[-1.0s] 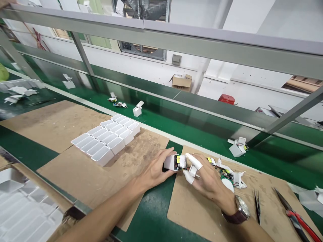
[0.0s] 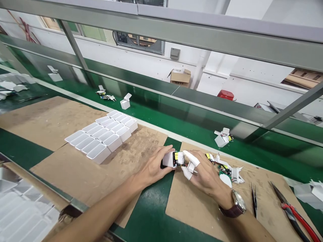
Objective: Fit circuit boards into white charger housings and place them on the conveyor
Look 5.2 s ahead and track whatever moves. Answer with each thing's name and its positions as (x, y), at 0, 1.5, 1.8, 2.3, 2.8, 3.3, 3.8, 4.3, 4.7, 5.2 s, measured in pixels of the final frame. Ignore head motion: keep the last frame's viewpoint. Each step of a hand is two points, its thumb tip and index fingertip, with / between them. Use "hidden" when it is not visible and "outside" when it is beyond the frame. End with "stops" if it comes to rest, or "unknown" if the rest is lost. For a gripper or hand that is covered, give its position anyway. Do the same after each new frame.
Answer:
white charger housing: (169, 159) (171, 158) (167, 153) (167, 153) (165, 158) (162, 156) (161, 156) (167, 157) (167, 156) (160, 145)
circuit board with white plug cap: (179, 159) (173, 163) (167, 154) (165, 147) (165, 151) (166, 150) (165, 150) (164, 147) (164, 144) (164, 141)
left hand: (173, 166)/(173, 146) (170, 168)/(173, 146) (165, 154)/(166, 142) (167, 156)/(160, 135) (163, 150)/(161, 138) (163, 148)/(162, 137) (161, 148)/(161, 137) (173, 164)/(170, 146) (171, 163)/(169, 145) (168, 152)/(165, 140)
right hand: (187, 166)/(183, 151) (184, 165)/(179, 155) (177, 163)/(171, 154) (171, 160)/(165, 154) (170, 162)/(166, 156) (170, 162)/(167, 158) (169, 161)/(165, 154) (174, 153)/(169, 154) (172, 153)/(169, 155) (175, 152)/(173, 158)

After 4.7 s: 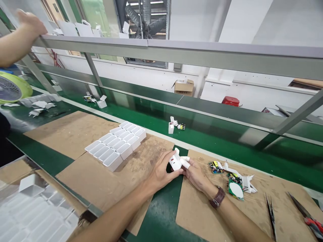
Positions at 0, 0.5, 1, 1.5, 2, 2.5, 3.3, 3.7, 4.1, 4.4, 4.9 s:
white charger housing: (175, 163) (168, 153) (179, 128) (166, 123) stops
white charger housing: (141, 134) (141, 134) (141, 134) (141, 134) (141, 134) (142, 134) (176, 157) (179, 162) (179, 164) (179, 164) (176, 166)
circuit board with white plug cap: (181, 126) (181, 126) (181, 126) (177, 116) (222, 153) (233, 198) (199, 177) (197, 175) (188, 164) (189, 163) (182, 166)
left hand: (180, 169)/(177, 151) (176, 159)/(172, 147) (187, 132)/(184, 125) (172, 116)/(169, 114) (192, 153)/(192, 143) (153, 147)/(150, 142) (180, 164)/(179, 158) (180, 172)/(180, 154) (179, 173)/(179, 157) (180, 173)/(180, 157) (176, 170)/(181, 156)
right hand: (180, 160)/(177, 161) (183, 159)/(182, 165) (182, 161)/(181, 167) (179, 158)/(178, 164) (216, 135)/(210, 131) (252, 155)/(242, 143) (203, 183)/(196, 167) (204, 181)/(195, 164) (192, 172)/(191, 153) (195, 169)/(194, 152) (191, 174)/(186, 156)

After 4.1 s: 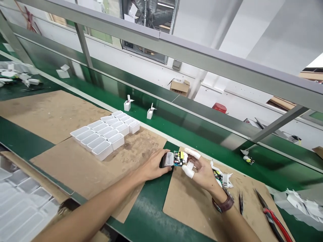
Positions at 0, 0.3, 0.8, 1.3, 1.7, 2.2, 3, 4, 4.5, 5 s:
white charger housing: (169, 159) (169, 159) (166, 161) (167, 162) (166, 161) (166, 162) (167, 164) (166, 158) (165, 164) (161, 165)
circuit board with white plug cap: (180, 159) (182, 158) (175, 160) (176, 160) (177, 160) (177, 160) (175, 163) (170, 152) (168, 156) (164, 156)
left hand: (170, 168)/(171, 153) (170, 168)/(171, 152) (167, 165)/(174, 152) (168, 165)/(175, 153) (169, 165)/(175, 153) (170, 165)/(174, 153) (170, 168)/(174, 155) (166, 160)/(164, 139) (165, 156)/(166, 143) (160, 154)/(162, 147)
right hand: (183, 166)/(184, 150) (186, 164)/(186, 149) (182, 169)/(180, 152) (182, 168)/(179, 151) (182, 168)/(179, 151) (183, 168)/(179, 152) (178, 169)/(177, 153) (173, 165)/(168, 158) (171, 167)/(167, 159) (170, 167)/(166, 156)

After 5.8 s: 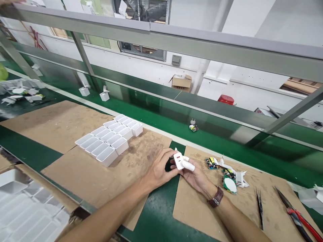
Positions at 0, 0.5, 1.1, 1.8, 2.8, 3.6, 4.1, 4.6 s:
white charger housing: (178, 161) (178, 167) (183, 146) (122, 107) stops
circuit board with white plug cap: (173, 157) (175, 157) (169, 143) hidden hidden hidden hidden hidden
white charger housing: (137, 128) (137, 128) (137, 128) (137, 128) (137, 128) (172, 154) (173, 158) (174, 159)
circuit board with white plug cap: (193, 127) (193, 127) (193, 127) (193, 127) (193, 127) (192, 167) (191, 159) (185, 161)
left hand: (178, 166)/(179, 153) (172, 163)/(174, 152) (172, 145)/(172, 140) (175, 125)/(175, 119) (172, 165)/(176, 154) (176, 157)/(174, 159) (176, 167)/(176, 150) (176, 165)/(178, 150)
right hand: (182, 162)/(177, 159) (176, 165)/(175, 161) (185, 162)/(180, 165) (183, 160)/(180, 162) (201, 162)/(194, 156) (194, 174)/(189, 163) (199, 168)/(191, 153) (193, 169)/(189, 151)

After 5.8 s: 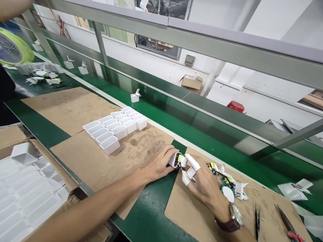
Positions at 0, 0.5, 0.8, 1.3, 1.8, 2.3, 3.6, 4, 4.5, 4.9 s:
circuit board with white plug cap: (181, 161) (181, 161) (182, 161) (181, 161) (178, 161) (175, 158) (170, 159) (170, 159) (170, 160) (174, 161)
left hand: (174, 164)/(180, 152) (175, 164)/(180, 153) (175, 164)/(180, 153) (175, 164)/(180, 154) (175, 165)/(181, 154) (174, 164)/(178, 151) (179, 172)/(174, 138) (172, 150)/(173, 140) stops
right hand: (188, 171)/(186, 154) (187, 171)/(185, 154) (188, 170)/(187, 153) (188, 170)/(185, 153) (186, 172)/(183, 156) (189, 165)/(183, 156) (178, 169)/(172, 163) (178, 167)/(174, 158) (177, 167)/(174, 158) (177, 167)/(176, 161)

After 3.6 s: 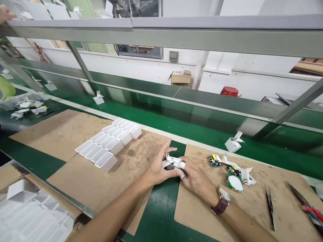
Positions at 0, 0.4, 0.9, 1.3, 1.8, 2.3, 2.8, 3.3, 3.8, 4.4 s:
left hand: (181, 174)/(169, 140) (170, 153)/(169, 142) stops
right hand: (180, 170)/(172, 166) (179, 169)/(173, 161) (179, 169)/(173, 161) (179, 169)/(176, 164) (178, 166)/(177, 161) (178, 168)/(178, 162) (179, 169)/(175, 162) (179, 170)/(178, 164) (179, 170)/(170, 162) (179, 169)/(172, 163)

